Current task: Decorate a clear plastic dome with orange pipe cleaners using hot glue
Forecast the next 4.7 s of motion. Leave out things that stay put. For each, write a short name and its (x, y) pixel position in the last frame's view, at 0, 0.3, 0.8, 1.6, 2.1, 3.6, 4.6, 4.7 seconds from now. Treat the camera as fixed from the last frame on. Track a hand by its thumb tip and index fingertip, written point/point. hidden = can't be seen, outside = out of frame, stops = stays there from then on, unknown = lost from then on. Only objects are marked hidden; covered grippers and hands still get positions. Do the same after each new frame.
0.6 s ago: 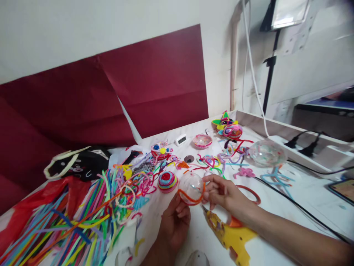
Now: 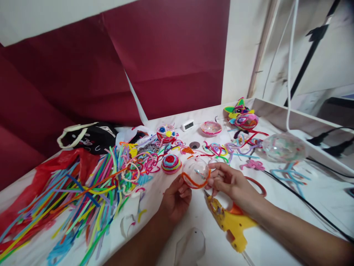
right hand: (208, 180)/(208, 168) (209, 181)/(209, 168) (209, 182)/(210, 169) (209, 187)/(208, 170) (209, 188)/(208, 170) stops

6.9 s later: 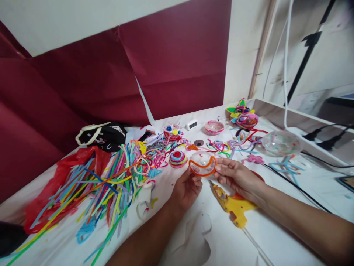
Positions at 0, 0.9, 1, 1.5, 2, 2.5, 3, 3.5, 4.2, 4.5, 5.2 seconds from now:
clear plastic dome with orange pipe cleaner: (202, 163) (203, 164) (202, 164) (202, 164) (202, 164) (202, 164) (203, 164) (204, 164) (202, 169) (202, 168) (194, 161)
left hand: (191, 168)/(193, 167) (191, 168)/(192, 168) (191, 168)/(191, 168) (191, 168)/(191, 168) (190, 168)/(191, 168) (191, 167)/(192, 168) (191, 167)/(193, 168) (187, 165)/(193, 165) (210, 188)/(195, 157) (209, 186)/(195, 158) (199, 174)/(187, 154)
right hand: (215, 168)/(213, 164) (215, 170)/(213, 165) (214, 170)/(214, 166) (214, 170)/(213, 165) (214, 169)/(212, 165) (215, 170)/(215, 166) (216, 170)/(214, 166) (218, 169)/(215, 165) (216, 174)/(214, 168) (216, 171)/(214, 169) (232, 148)/(232, 149)

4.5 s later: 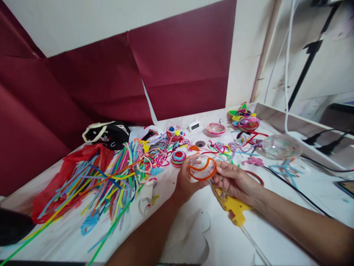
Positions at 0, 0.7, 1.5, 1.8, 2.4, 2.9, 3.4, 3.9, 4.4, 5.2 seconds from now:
clear plastic dome with orange pipe cleaner: (202, 167) (195, 160) (188, 157) (188, 156) (187, 157) (186, 157) (186, 157) (188, 158) (194, 160) (207, 177)
yellow hot glue gun: (232, 205) (232, 205) (232, 205) (232, 205) (233, 199) (235, 202) (231, 203) (227, 189) (233, 187) (237, 185)
red-handled scissors: (252, 177) (252, 177) (237, 178) (237, 173) (241, 166) (241, 166) (241, 166) (241, 166) (241, 166) (237, 163)
left hand: (209, 184)/(196, 157) (200, 172)/(189, 154) (193, 165)/(180, 151) (194, 165)/(181, 151) (193, 164)/(180, 151) (193, 164)/(180, 150) (193, 164)/(180, 151) (195, 165)/(183, 152) (201, 170)/(189, 155) (211, 191)/(205, 167)
right hand: (216, 170)/(214, 168) (232, 148)/(232, 149) (248, 183)/(244, 181) (246, 176)/(238, 172) (228, 235)/(220, 231) (209, 229)/(201, 223) (239, 221)/(231, 196) (234, 204)/(228, 182) (241, 200)/(237, 180) (231, 168)/(229, 157)

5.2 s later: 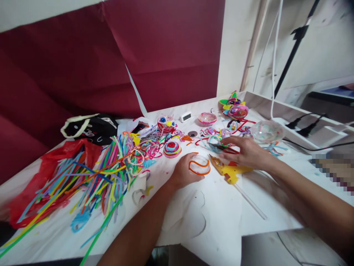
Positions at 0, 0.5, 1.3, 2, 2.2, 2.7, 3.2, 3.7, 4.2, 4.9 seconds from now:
left hand: (203, 178)/(197, 156) (202, 181)/(198, 155) (180, 152)/(179, 153) (176, 150)/(175, 152) (177, 150)/(176, 153) (178, 151)/(178, 154) (181, 153)/(179, 155) stops
right hand: (222, 154)/(220, 145) (227, 153)/(225, 147) (229, 148)/(225, 150) (227, 149)/(226, 150) (227, 151)/(228, 154) (229, 154)/(230, 154) (231, 154)/(235, 153) (229, 155)/(235, 155) (229, 147)/(230, 150) (232, 144)/(233, 146)

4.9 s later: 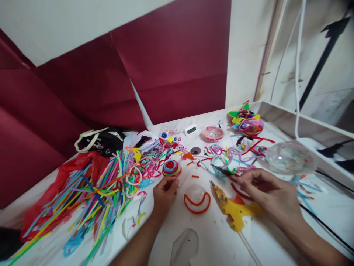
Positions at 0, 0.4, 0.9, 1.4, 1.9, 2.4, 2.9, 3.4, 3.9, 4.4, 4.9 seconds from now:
mint green pipe cleaner: hidden hidden hidden hidden hidden hidden (208, 136) (216, 144) (196, 168) (196, 180) (195, 189)
left hand: (178, 181)/(177, 182) (177, 180)/(176, 181) (178, 180)/(177, 181) (179, 181)/(178, 182) (179, 183)/(179, 184) (178, 182)/(178, 183) (180, 184)/(180, 185) (173, 178)/(172, 173) (195, 182)/(195, 177) (187, 176)/(190, 188) (187, 186)/(195, 179)
right hand: (237, 181)/(239, 181) (241, 175)/(247, 176) (228, 190)/(225, 191) (236, 181)/(231, 175) (238, 173)/(236, 164) (205, 154)/(205, 150) (207, 137)/(210, 140) (214, 148)/(221, 148) (193, 179)/(201, 173) (201, 189)/(210, 192) (200, 198)/(207, 211)

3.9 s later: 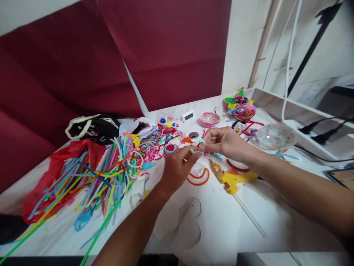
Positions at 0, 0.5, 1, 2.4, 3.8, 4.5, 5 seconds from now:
mint green pipe cleaner: (199, 143) (199, 154) (198, 162) (197, 163) (206, 165) (208, 166) (209, 166)
left hand: (199, 155)/(198, 152) (191, 151)/(193, 163) (191, 160)/(197, 155) (183, 165)/(185, 168) (188, 167)/(189, 171) (188, 168)/(189, 173) (189, 170)/(189, 176)
right hand: (198, 151)/(205, 147) (205, 159)/(212, 163) (204, 167)/(209, 177) (213, 163)/(214, 167) (226, 163)/(225, 169) (228, 166)/(230, 173) (231, 165)/(230, 168)

